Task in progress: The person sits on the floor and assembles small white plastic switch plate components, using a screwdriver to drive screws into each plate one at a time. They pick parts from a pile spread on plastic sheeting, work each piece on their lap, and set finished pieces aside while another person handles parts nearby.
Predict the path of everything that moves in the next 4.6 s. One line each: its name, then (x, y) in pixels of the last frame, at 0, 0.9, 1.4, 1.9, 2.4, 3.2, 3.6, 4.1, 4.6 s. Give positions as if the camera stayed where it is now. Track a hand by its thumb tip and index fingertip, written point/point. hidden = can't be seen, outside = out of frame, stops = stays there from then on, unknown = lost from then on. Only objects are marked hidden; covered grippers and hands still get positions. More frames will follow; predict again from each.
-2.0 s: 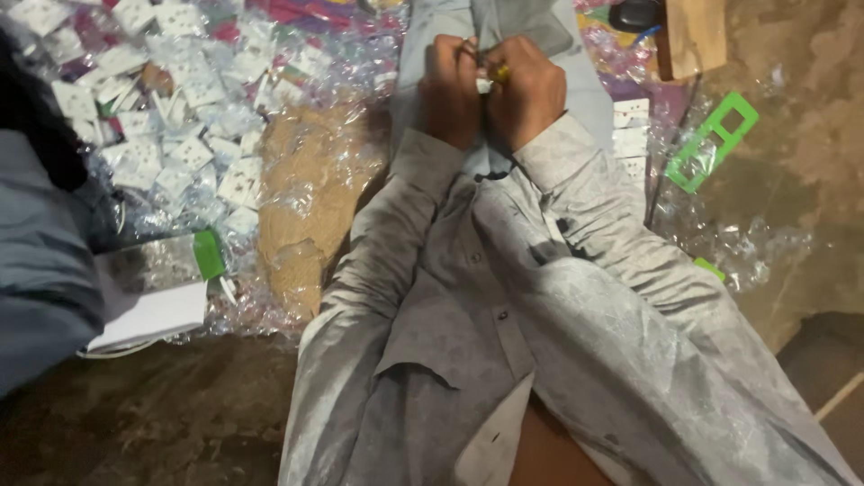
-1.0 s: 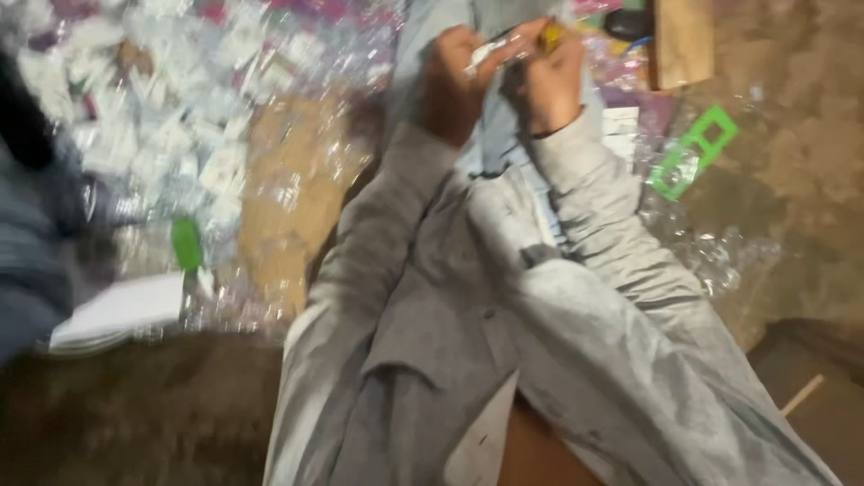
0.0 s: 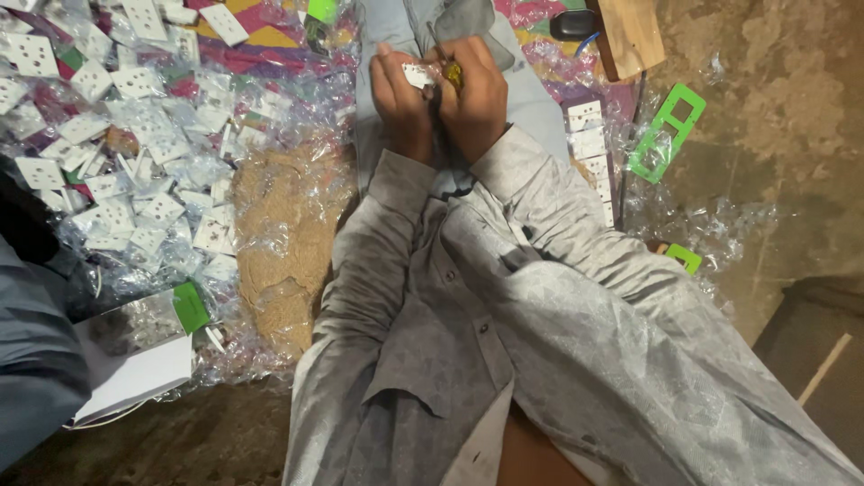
yellow-handled screwdriver: (452, 73) (480, 49) (493, 24) outside outside outside outside (174, 285) (425, 2)
white plastic socket plate: (417, 76) (445, 58) (462, 32) outside outside (482, 3) (481, 4) (469, 4) (473, 3)
left hand: (382, 54)/(409, 64) (435, 38)/(442, 42) (450, 3)/(444, 10) outside outside outside outside outside outside
right hand: (444, 72)/(438, 55) (469, 50)/(463, 35) (486, 35)/(473, 17) (469, 0)/outside outside outside outside (158, 286)/(118, 296) (388, 22)/(381, 14)

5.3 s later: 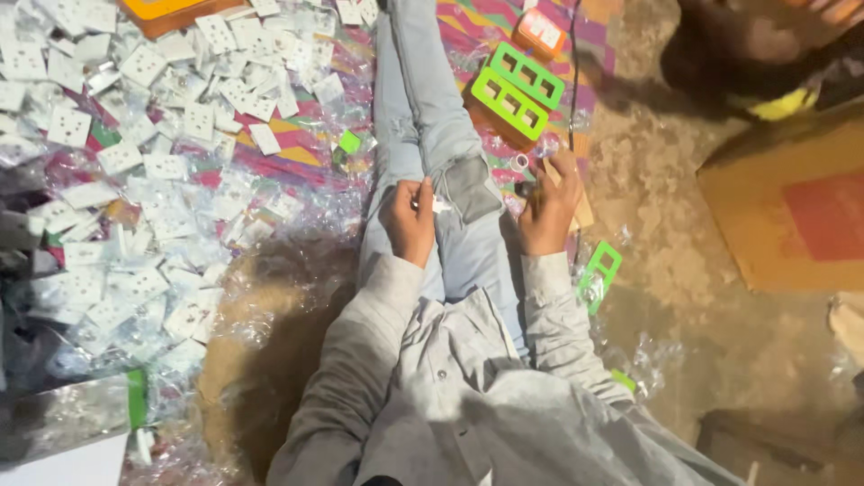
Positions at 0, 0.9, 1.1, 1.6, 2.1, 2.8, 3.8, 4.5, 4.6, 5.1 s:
yellow-handled screwdriver: (536, 193) hidden hidden hidden hidden (529, 195) hidden (485, 208) (491, 193) (483, 205)
white plastic socket plate: (432, 205) (432, 207) (434, 209) (435, 202) (448, 202) (448, 211) (447, 203) (430, 207) (400, 201) (264, 283)
left hand: (429, 183)/(423, 197) (425, 187)/(423, 199) (428, 189)/(425, 197) (441, 195)/(426, 189) (457, 203)/(453, 196) (437, 206)/(444, 184) (448, 198)/(433, 174) (450, 199)/(447, 199) (422, 196)/(418, 193) (284, 265)/(244, 262)
right hand: (536, 199)/(532, 164) (531, 207)/(551, 165) (518, 198)/(524, 168) (453, 203)/(464, 202) (478, 185)/(479, 181) (522, 174)/(520, 176) (529, 175)/(527, 164) (470, 195)/(478, 166) (482, 188)/(480, 167) (468, 193)/(463, 179)

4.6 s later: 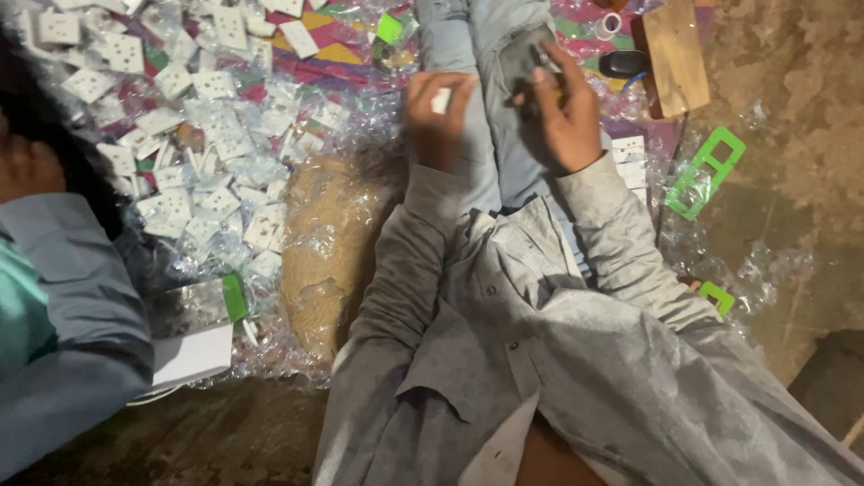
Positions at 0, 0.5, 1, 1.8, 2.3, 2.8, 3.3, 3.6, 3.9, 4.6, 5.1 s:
yellow-handled screwdriver: (551, 78) (542, 95) (537, 95) (532, 85) (533, 78) (535, 75) (535, 74) (534, 70) (539, 79) (549, 99) (531, 105)
white plastic socket plate: (441, 100) (322, 196) (322, 78) hidden hidden hidden hidden hidden hidden hidden hidden
white plastic socket plate: hidden hidden hidden hidden hidden (340, 58) (371, 62) stops
white plastic socket plate: hidden hidden hidden hidden hidden hidden hidden hidden (276, 135) (468, 90) (485, 88)
clear plastic wrapper: hidden hidden hidden hidden hidden hidden hidden hidden hidden (468, 90) (485, 86)
left hand: (467, 91)/(462, 88) (338, 178)/(301, 177) (293, 50)/(291, 15) (348, 87)/(338, 84) (294, 123)/(230, 127) (430, 62)/(409, 44) (339, 156)/(342, 136) (300, 155)/(265, 141) (298, 140)/(256, 138) (454, 72)/(454, 57) (491, 97)/(483, 72)
right hand: (537, 74)/(538, 44) (521, 81)/(517, 63) (516, 83)/(510, 69) (523, 85)/(512, 86) (527, 80)/(517, 81) (529, 76)/(519, 79) (528, 74)/(519, 78) (529, 72)/(519, 75) (522, 82)/(524, 84) (505, 107)/(512, 77) (506, 102)/(511, 81)

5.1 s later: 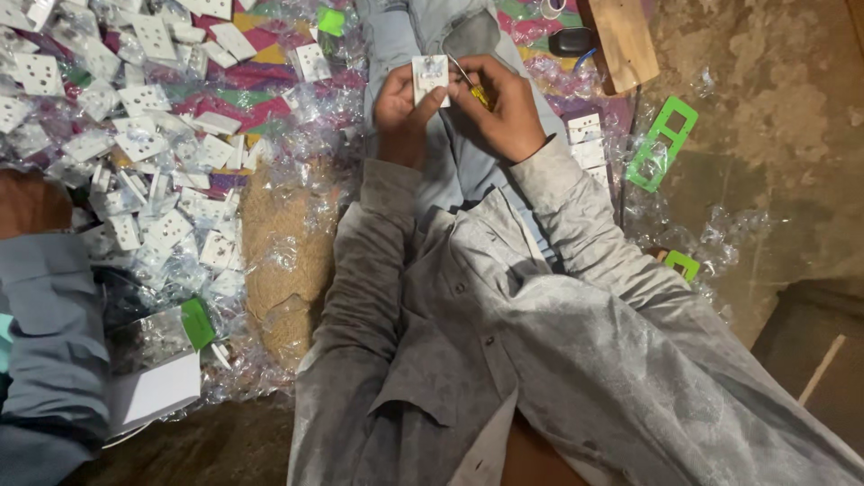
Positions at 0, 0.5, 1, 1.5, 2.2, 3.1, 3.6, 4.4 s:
yellow-handled screwdriver: (478, 93) (447, 106) (442, 104) (451, 104) (463, 106) (458, 120) (473, 116) (450, 99)
white plastic socket plate: (431, 80) (408, 86) (405, 89) (407, 89) (412, 88) (412, 110) (429, 107) (429, 108)
clear plastic wrapper: (431, 77) (409, 85) (407, 88) (409, 90) (414, 88) (413, 108) (429, 107) (429, 108)
left hand: (437, 88)/(427, 63) (389, 66)/(405, 82) (393, 74)/(407, 91) (399, 73)/(411, 91) (386, 68)/(416, 83) (384, 70)/(410, 100) (395, 79)/(420, 90) (382, 78)/(408, 84)
right hand: (452, 92)/(455, 70) (441, 109)/(434, 100) (441, 110)/(445, 110) (451, 107)/(454, 109) (442, 93)/(457, 101) (435, 109)/(447, 114) (444, 104)/(468, 117) (439, 115)/(439, 93)

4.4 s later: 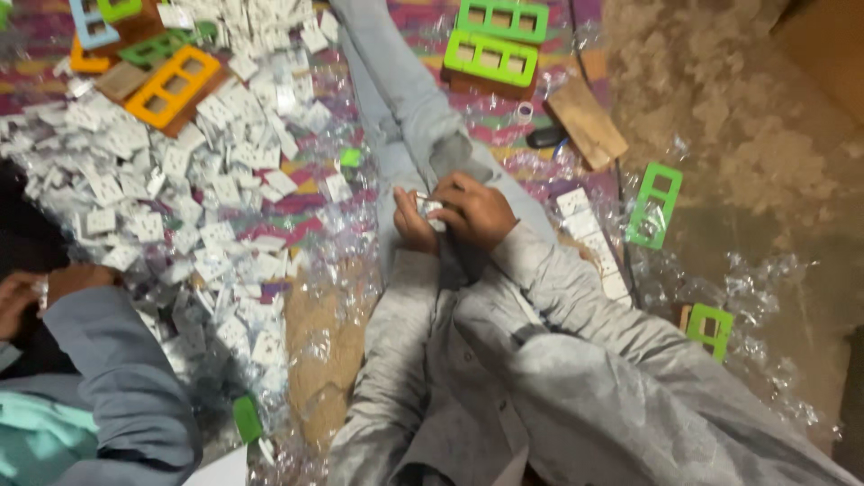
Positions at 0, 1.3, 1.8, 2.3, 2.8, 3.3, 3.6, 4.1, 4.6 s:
yellow-handled screwdriver: (440, 203) hidden (466, 202) (467, 202) (459, 212) (473, 191) hidden hidden hidden
white plastic socket plate: (431, 211) (440, 198) (426, 202) (437, 202) (423, 204) (436, 187) (419, 172) (404, 181) (437, 176)
clear plastic wrapper: (431, 211) (441, 199) (431, 204) (443, 207) (428, 212) (441, 199) (428, 175) (415, 186) hidden
left hand: (393, 193)/(416, 194) (418, 184)/(447, 192) (401, 187)/(429, 191) (411, 188)/(442, 196) (395, 187)/(430, 198) (400, 166)/(441, 176) (377, 159)/(416, 152) (347, 163)/(397, 157) (413, 160)/(431, 151)
right hand: (433, 216)/(431, 200) (448, 201)/(456, 202) (434, 204)/(433, 193) (445, 200)/(448, 196) (439, 220)/(428, 203) (456, 200)/(461, 196) (559, 91)/(573, 78) (266, 389)/(244, 384) (427, 205)/(427, 176)

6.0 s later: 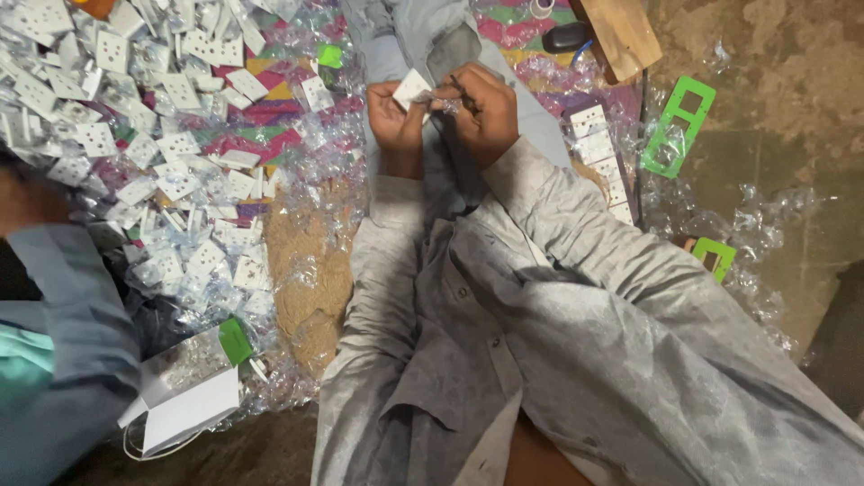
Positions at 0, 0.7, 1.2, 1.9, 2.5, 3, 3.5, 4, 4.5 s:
yellow-handled screwdriver: (466, 105) (546, 56) (546, 61) (540, 91) (525, 48) (523, 49) (522, 49) (518, 48) (447, 105)
clear plastic wrapper: (437, 104) (546, 37) (510, 25) hidden hidden hidden hidden hidden hidden
left hand: (425, 91)/(403, 83) (376, 82)/(405, 110) (373, 81)/(410, 90) (372, 83)/(415, 82) (229, 10)/outside (280, 95)/(247, 93) (249, 164)/(211, 171) (246, 176)/(233, 174) (319, 113)/(319, 114)
right hand: (448, 96)/(450, 93) (530, 40)/(532, 45) (517, 45)/(550, 10) (598, 21)/(560, 29) (502, 38)/(496, 31) (501, 34)/(498, 28) (502, 33)/(497, 27) (500, 37)/(495, 33) (440, 111)/(426, 77)

